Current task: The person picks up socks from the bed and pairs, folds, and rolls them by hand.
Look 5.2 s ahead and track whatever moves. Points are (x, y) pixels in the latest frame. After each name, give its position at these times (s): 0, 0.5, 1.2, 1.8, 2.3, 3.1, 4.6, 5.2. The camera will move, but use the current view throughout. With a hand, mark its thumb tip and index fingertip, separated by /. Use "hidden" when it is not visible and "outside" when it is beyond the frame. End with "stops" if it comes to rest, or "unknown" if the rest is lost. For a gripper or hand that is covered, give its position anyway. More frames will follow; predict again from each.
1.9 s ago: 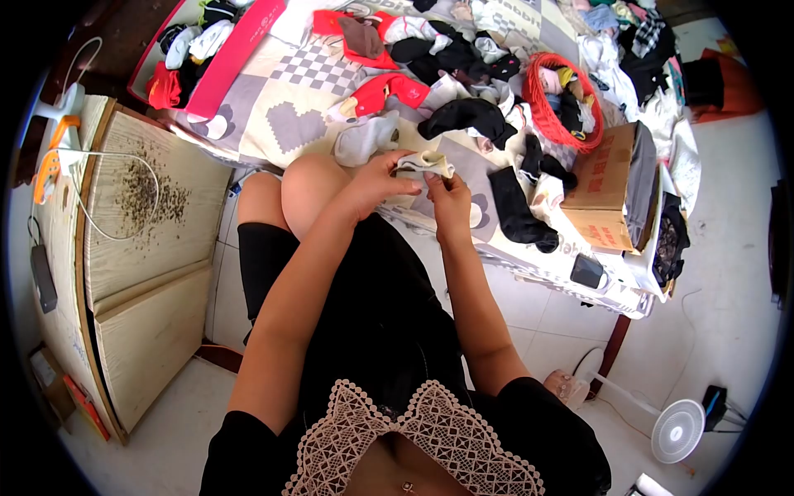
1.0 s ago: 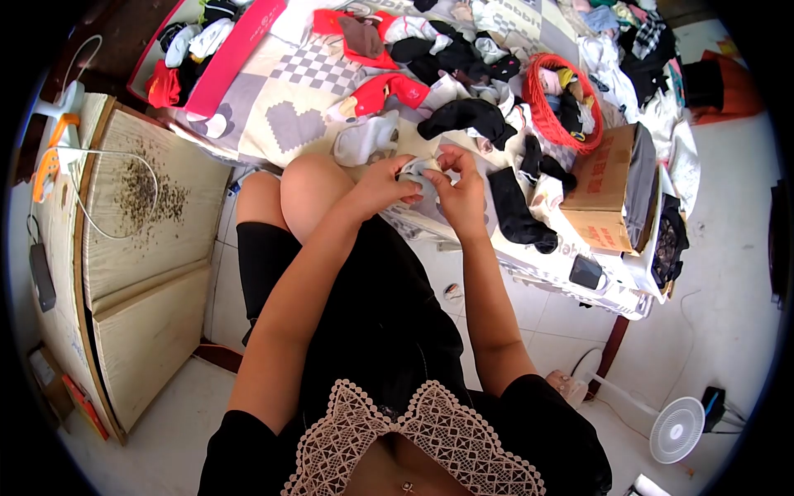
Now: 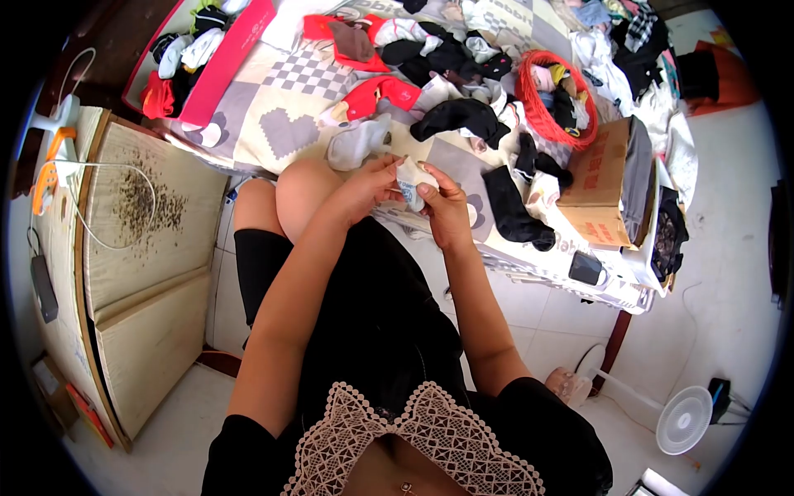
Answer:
cream and pale blue sock pair: (413, 184) (409, 181) (419, 169) (473, 134) (559, 78) stops
long plain black sock: (511, 212) (511, 212) (511, 212) (511, 212) (505, 210) (415, 163) (432, 182) (432, 182)
black sock with gray cuff: (541, 161) (541, 161) (541, 161) (541, 161) (541, 161) (541, 161) (524, 160) (551, 159)
left hand: (398, 162)/(410, 160) (402, 179)/(401, 160) (411, 181)/(413, 159) (411, 188)/(409, 164) (410, 192)/(412, 179) (364, 123)/(367, 123) (424, 147)/(429, 147) (413, 153)/(417, 152)
right hand: (419, 186)/(419, 165) (416, 191)/(410, 175) (429, 180)/(448, 155) (481, 152)/(484, 143) (503, 193)/(514, 184) (472, 211)/(475, 204) (563, 174)/(561, 161) (496, 132)/(499, 136)

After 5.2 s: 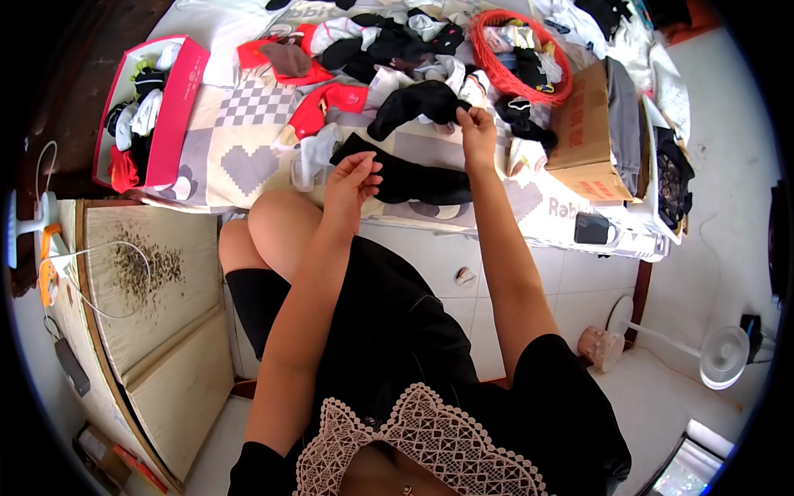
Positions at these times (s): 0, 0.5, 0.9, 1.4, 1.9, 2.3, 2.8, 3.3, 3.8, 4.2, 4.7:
black crew sock: (417, 104) (439, 147) (472, 108) (505, 130) stops
white ankle sock: (314, 155) (314, 155) (314, 155) (303, 145) (292, 140) stops
black sock with rabbit motif: hidden hidden hidden hidden hidden hidden hidden hidden (414, 71) (379, 141) (372, 140)
small black sock: hidden hidden hidden hidden hidden (397, 41) (441, 48) stops
left hand: (367, 160)/(373, 157) (401, 183)/(389, 155) (376, 164)/(365, 148) (319, 159)/(305, 146) (335, 160)/(314, 154) (337, 155)/(323, 145) (344, 146)/(345, 139) (340, 142)/(340, 137) (347, 135)/(354, 129) (361, 141)/(364, 134) (355, 144)/(354, 139)
right hand: (458, 110)/(463, 113) (493, 108)/(484, 103) (535, 103)/(532, 101) (491, 158)/(513, 154) (482, 167)/(492, 154) (405, 86)/(400, 69) (463, 66)/(475, 64) (368, 70)/(368, 66) (440, 82)/(437, 60) (408, 125)/(401, 105) (383, 89)/(381, 79)

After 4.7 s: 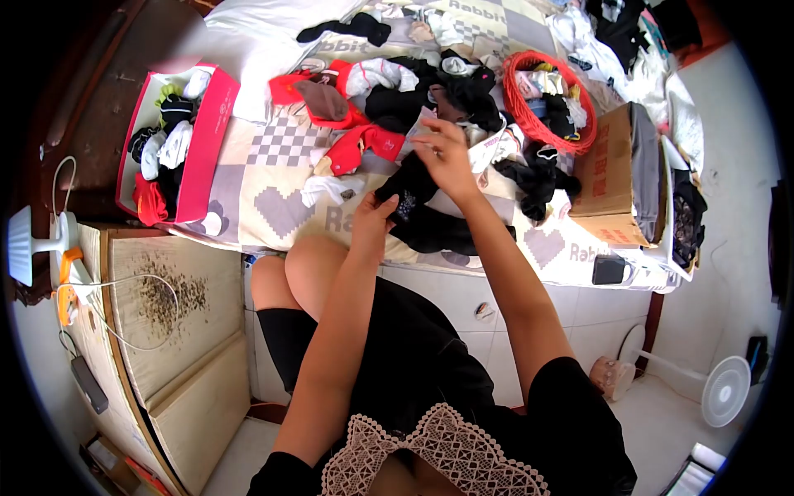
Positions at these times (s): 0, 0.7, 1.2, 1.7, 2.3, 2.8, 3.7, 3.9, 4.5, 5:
black sock with rabbit motif: (407, 188) (413, 185) (413, 184) (408, 184) (408, 184) (407, 184) (405, 220) (419, 237) (453, 225) (447, 238)
black sock with rabbit motif: (395, 107) (494, 117) (496, 212) (476, 234) (464, 258) (476, 300) stops
left hand: (394, 197)/(392, 191) (390, 196)/(393, 191) (408, 206)/(386, 169) (415, 216)/(414, 214) (407, 230)/(404, 223) (380, 203)/(365, 205) (358, 212)/(362, 207) (378, 221)/(379, 209) (394, 237)/(399, 227) (400, 243)/(394, 242)
right hand: (424, 144)/(422, 133) (570, 143)/(550, 111) (535, 184)/(525, 193) (583, 200)/(579, 189) (522, 207)/(526, 199) (500, 226)/(499, 219) (517, 206)/(514, 207) (516, 215)/(514, 216) (520, 218)/(512, 209) (495, 223)/(497, 217)

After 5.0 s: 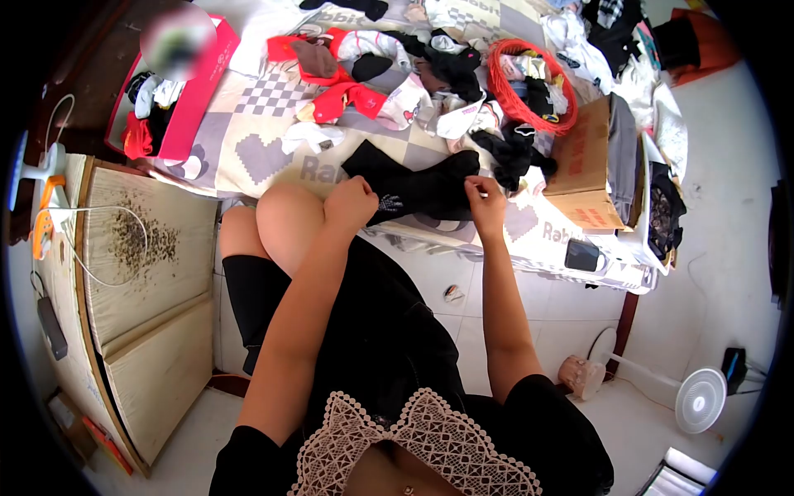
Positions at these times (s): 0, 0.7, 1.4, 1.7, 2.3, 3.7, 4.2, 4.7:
black sock with rabbit motif: (419, 196) (426, 189) (422, 166) (408, 139) (328, 188) (351, 174) (353, 189) (373, 184)
black sock with rabbit motif: (449, 171) (437, 175) (368, 193) (238, 226) (71, 423) (96, 425) (116, 410) (127, 426)
left hand: (372, 194)/(366, 194) (375, 195)/(357, 178) (348, 158)/(340, 152) (358, 168)/(372, 176) (323, 200)/(343, 168) (345, 194)/(349, 171) (351, 187)/(362, 168) (358, 191)/(375, 178)
right hand: (468, 185)/(470, 179) (485, 156)/(492, 159) (491, 146)/(493, 129) (417, 123)/(424, 79) (357, 247)/(327, 216) (373, 226)/(366, 210) (378, 231)/(371, 189) (384, 210)/(392, 203)

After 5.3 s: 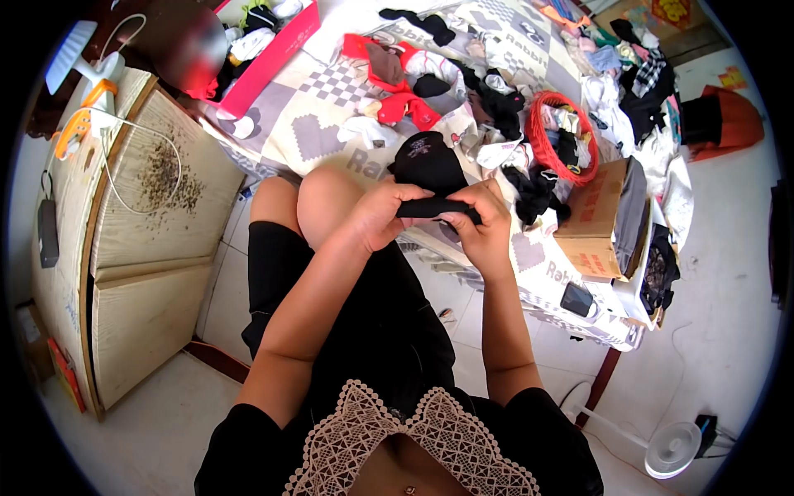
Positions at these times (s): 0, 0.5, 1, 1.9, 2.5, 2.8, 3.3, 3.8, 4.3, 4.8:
black sock with rabbit motif: (432, 182) (430, 182) (444, 187) (471, 186) (465, 191) (464, 184) (454, 177) (452, 188) (442, 203) (424, 215)
black sock with rabbit motif: (432, 182) (430, 182) (444, 187) (471, 186) (465, 191) (464, 184) (454, 177) (452, 188) (442, 203) (424, 215)
left hand: (425, 191)/(435, 189) (431, 186)/(435, 179) (428, 186)/(436, 180) (455, 203)/(462, 186) (456, 195)/(453, 187) (459, 200)/(458, 193) (447, 188)/(448, 188) (420, 167)/(431, 165) (445, 196)/(442, 189) (431, 183)/(434, 189)
right hand: (447, 212)/(453, 203) (450, 203)/(464, 187) (453, 202)/(456, 202) (466, 194)/(461, 183) (476, 194)/(465, 186) (469, 196)/(457, 185) (454, 192)/(450, 172) (469, 197)/(464, 187) (454, 200)/(442, 191) (445, 219)/(422, 198)

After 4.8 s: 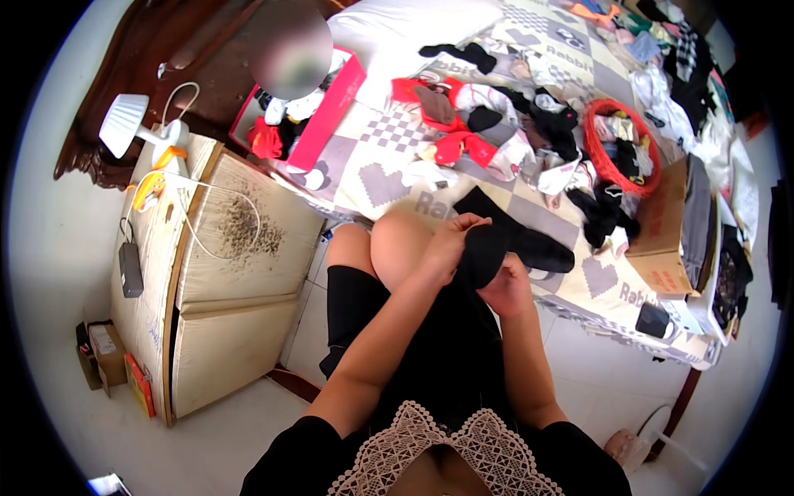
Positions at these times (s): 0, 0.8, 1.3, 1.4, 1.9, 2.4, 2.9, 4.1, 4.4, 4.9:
black sock with rabbit motif: (483, 254) (374, 141) hidden hidden hidden hidden hidden hidden (303, 49) (303, 49)
black sock with rabbit motif: (483, 254) (374, 141) hidden hidden hidden hidden hidden hidden (303, 49) (303, 49)
gray sock with pink stripes: (485, 98) (485, 98) (485, 98) (485, 98) (485, 98) (494, 90) (487, 177) (423, 205) (426, 202) (458, 162)
gray sock with pink stripes: hidden hidden hidden hidden hidden hidden (485, 92) (469, 91) (501, 85) (500, 173)
red sock with cream toe: (460, 148) (460, 148) (460, 148) (473, 144) (447, 114) (439, 126) stops
plain red sock: hidden hidden hidden hidden (456, 87) (456, 87) (456, 87) (456, 87) (474, 76) (510, 114)
left hand: (487, 222)/(491, 227) (375, 142)/(373, 140) (466, 146)/(462, 112) (468, 151)/(479, 117) (444, 105)/(451, 95) (475, 79)/(470, 81) (447, 174)/(448, 179) (410, 209)/(424, 209) (421, 213)/(432, 212) (450, 189)/(437, 179)
right hand: (501, 257)/(479, 238) (488, 219)/(488, 210) (485, 224)/(483, 219) (488, 224)/(484, 218) (497, 214)/(492, 209) (497, 213)/(493, 208) (498, 209)/(492, 205) (452, 104)/(458, 103) (508, 96)/(511, 90) (535, 204)/(523, 173)

